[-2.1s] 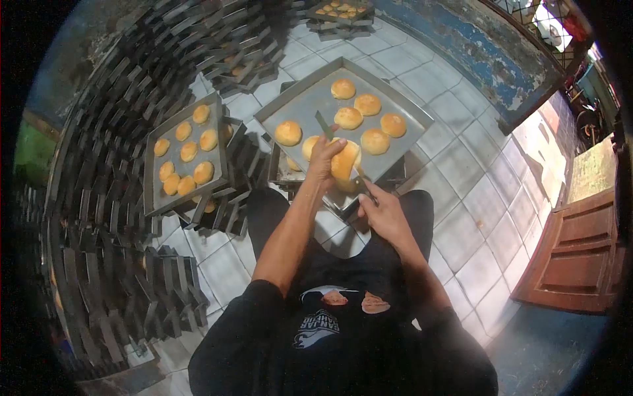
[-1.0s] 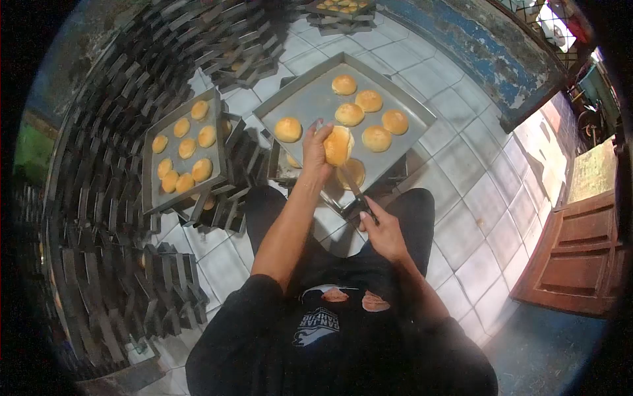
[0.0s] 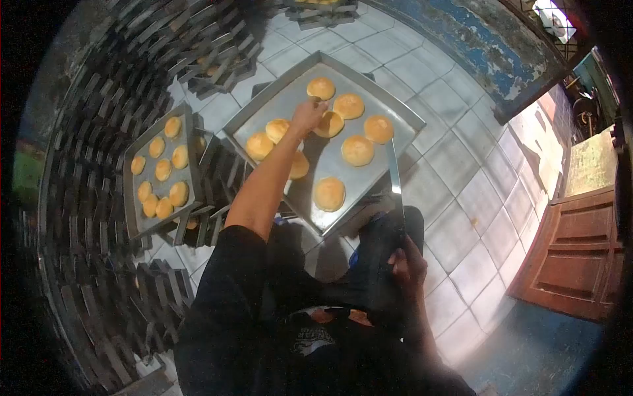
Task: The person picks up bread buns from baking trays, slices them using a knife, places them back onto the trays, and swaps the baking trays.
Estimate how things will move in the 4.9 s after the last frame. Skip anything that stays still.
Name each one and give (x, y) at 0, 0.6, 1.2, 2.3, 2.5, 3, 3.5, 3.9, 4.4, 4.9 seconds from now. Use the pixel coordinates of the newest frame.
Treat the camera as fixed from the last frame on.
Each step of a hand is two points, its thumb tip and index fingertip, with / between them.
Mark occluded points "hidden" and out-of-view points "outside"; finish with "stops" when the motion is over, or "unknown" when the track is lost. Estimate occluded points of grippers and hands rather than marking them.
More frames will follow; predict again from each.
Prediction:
long knife with black handle: (397, 190) (402, 195) (398, 191) (332, 143) (328, 146) (359, 149) (345, 154) (323, 196) (328, 192) (327, 182)
golden bread bun: (329, 124) (329, 123) (330, 140) (289, 170) (292, 181) (316, 196) (302, 169) (296, 167) (311, 184) (318, 192)
left hand: (327, 103)/(320, 100) (336, 109)/(327, 114) (330, 126)/(323, 132) (274, 147)/(288, 148) (272, 156)/(291, 153) (286, 148)/(295, 134) (282, 148)/(301, 143) (272, 141)/(294, 140) (294, 144)/(309, 149) (305, 154)/(317, 153)
right hand: (401, 252)/(402, 235) (403, 249)/(405, 233) (401, 250)/(404, 232) (333, 180)/(330, 175) (330, 208)/(329, 196) (344, 199)/(348, 179) (344, 215)/(350, 197) (341, 255)/(350, 229) (346, 253)/(355, 226) (345, 242)/(355, 213)

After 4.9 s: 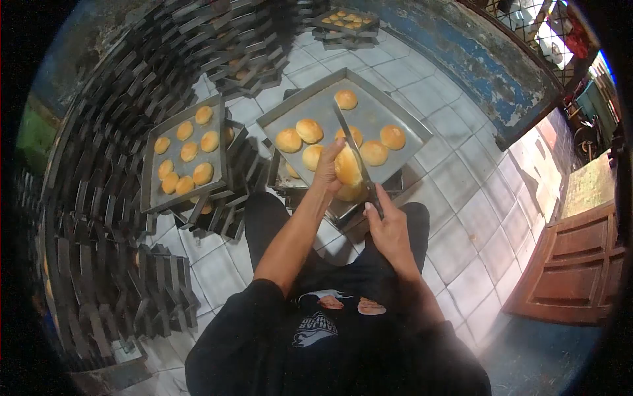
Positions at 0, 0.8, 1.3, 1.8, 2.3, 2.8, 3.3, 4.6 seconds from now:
long knife with black handle: (358, 156) (357, 164) (356, 162) (353, 173) (354, 186) (352, 191) (353, 190) (387, 151)
golden bread bun: (349, 165) (349, 170) (349, 170) (343, 166) (338, 163) (336, 163) (346, 166) (339, 161)
left hand: (339, 137)/(347, 140) (338, 142)/(346, 145) (337, 146)/(345, 150) (327, 140)/(338, 146) (319, 135)/(336, 142) (316, 135)/(338, 142) (324, 142)/(347, 148) (335, 139)/(334, 140)
right hand: (369, 206)/(377, 185) (367, 212)/(374, 193) (365, 208)/(371, 186) (365, 212)/(369, 191) (366, 223)/(370, 203) (366, 228)/(367, 209) (364, 224)/(366, 205) (412, 187)/(413, 171)

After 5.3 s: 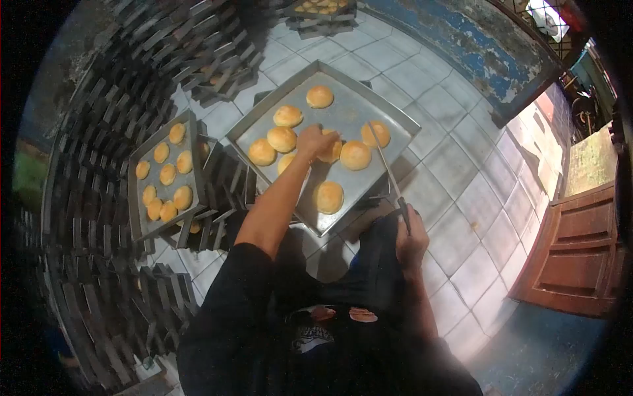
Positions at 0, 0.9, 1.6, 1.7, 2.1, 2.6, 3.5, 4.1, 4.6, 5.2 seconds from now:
long knife with black handle: (390, 173) (322, 204) (328, 194) (326, 186) (326, 180) (329, 204) (331, 211) (325, 193) (326, 200) (336, 207)
golden bread bun: (330, 149) (293, 165) (308, 173) (318, 175) (324, 182) (308, 179) (315, 182) (324, 184) (324, 171) (317, 148)
left hand: (340, 135)/(321, 129) (268, 146)/(285, 144) (287, 148)/(304, 152) (293, 149)/(310, 153) (312, 158)/(321, 161) (298, 153)/(307, 155) (310, 161)/(319, 155) (301, 162)/(317, 161) (298, 151)/(310, 156) (292, 128)/(304, 131)
right hand: (403, 218)/(409, 203) (342, 257)/(349, 234) (348, 249)/(354, 225) (347, 239)/(354, 212) (349, 230)/(353, 204) (351, 250)/(355, 225) (350, 253)/(353, 230) (342, 233)/(343, 212) (338, 233)/(338, 213) (356, 248)/(357, 230)

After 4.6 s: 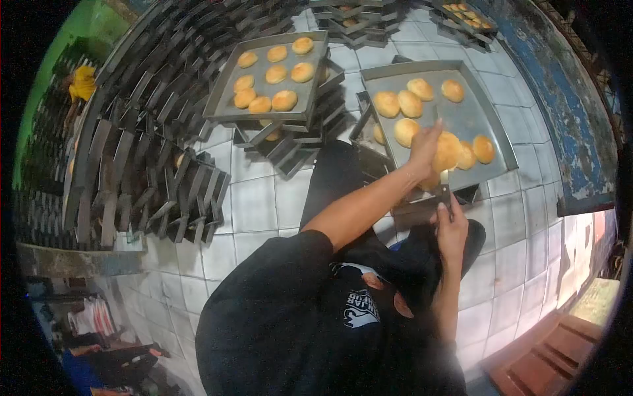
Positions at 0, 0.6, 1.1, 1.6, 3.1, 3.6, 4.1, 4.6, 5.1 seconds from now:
long knife with black handle: (444, 173) (444, 185) (486, 201) (484, 205) (454, 184) (458, 176) (458, 184) (462, 173) (462, 170)
golden bread bun: (445, 150) (440, 130) (435, 120) stops
golden bread bun: (464, 155) (464, 155) (466, 159) (467, 164) (441, 138) (441, 139) (443, 155) (448, 171) (450, 174)
left hand: (440, 121)/(443, 131) (436, 100)/(439, 109) (477, 147)/(465, 136) (476, 160)/(462, 151) (432, 110)/(446, 116) (438, 110)/(447, 116) (447, 131)/(451, 134) (454, 148)/(456, 152) (458, 154)/(460, 160)
right hand: (440, 206)/(445, 190) (444, 227)/(448, 215) (468, 244)/(473, 234) (467, 247)/(474, 234) (446, 236)/(454, 223) (451, 231)/(460, 215) (450, 233)/(457, 215) (453, 220)/(458, 203) (453, 212)/(461, 196)

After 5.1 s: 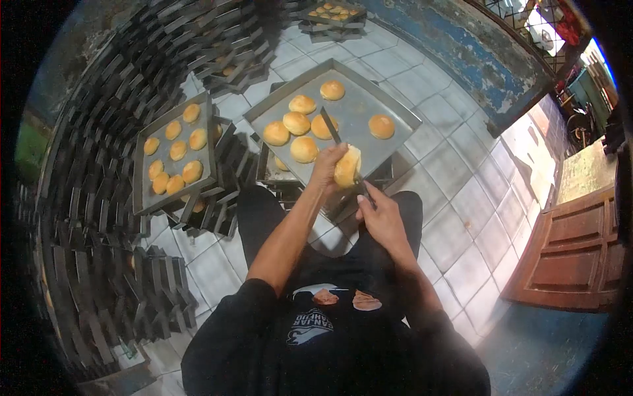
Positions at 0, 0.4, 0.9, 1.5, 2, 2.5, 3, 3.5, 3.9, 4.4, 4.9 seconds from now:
long knife with black handle: (350, 158) (348, 163) (346, 164) (353, 187) (420, 187) (423, 186) (418, 177) (351, 163) (353, 165) (363, 152) (363, 150)
golden bread bun: (347, 166) (349, 167) (345, 161) (345, 147) (354, 155) stops
golden bread bun: (381, 126) (381, 126) (381, 126) (381, 126) (381, 126) (394, 135) (388, 121) (323, 132) (327, 133) (348, 148) (356, 156)
left hand: (344, 146)/(351, 150) (345, 143)/(352, 149) (332, 130)/(345, 137) (327, 119)/(340, 126) (375, 110)/(366, 111) (397, 124)/(384, 121) (392, 116)/(387, 115) (300, 116)/(320, 116) (308, 114)/(325, 117) (338, 123)/(347, 129) (348, 132)/(354, 135)
right hand: (361, 198)/(363, 180) (358, 200)/(358, 184) (358, 199)/(359, 184) (363, 226)/(363, 211) (414, 235)/(415, 225) (414, 232)/(415, 221) (411, 226)/(413, 215) (364, 214)/(371, 196) (366, 215)/(374, 197) (372, 203)/(377, 187) (372, 194)/(375, 176)

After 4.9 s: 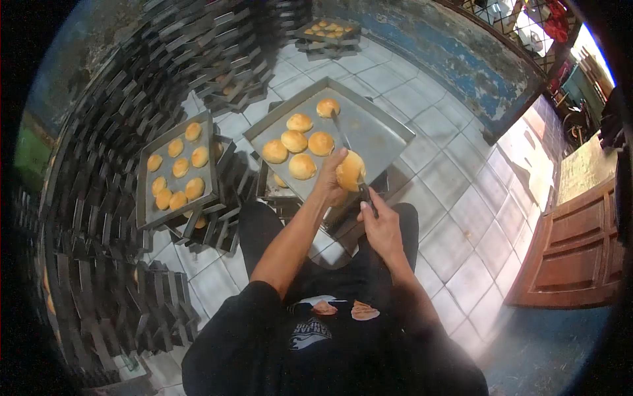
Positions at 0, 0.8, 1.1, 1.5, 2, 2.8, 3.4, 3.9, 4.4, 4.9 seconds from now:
long knife with black handle: (356, 164) (350, 175) (349, 190) (352, 191) (381, 181) (404, 164) (352, 166) (344, 175) (349, 168) (351, 158)
golden bread bun: (350, 170) (351, 176) (339, 167) (341, 161) (345, 138) (364, 142) stops
golden bread bun: (327, 108) (327, 108) (327, 108) (327, 108) (327, 108) (338, 109) (324, 140) (318, 141) (333, 154) (348, 165)
left hand: (342, 147)/(348, 150) (347, 153)/(354, 158) (334, 146)/(341, 148) (332, 136)/(339, 141) (333, 117)/(342, 123) (345, 105)/(330, 104) (304, 123)/(320, 125) (300, 122)/(316, 125) (319, 130)/(330, 133) (343, 146)/(347, 147)
right hand: (365, 206)/(368, 189) (359, 211)/(363, 196) (360, 225)/(364, 210) (364, 223)/(366, 208) (391, 215)/(391, 207) (398, 208)/(400, 198) (365, 212)/(370, 197) (358, 224)/(364, 207) (363, 216)/(367, 199) (364, 202)/(369, 185)

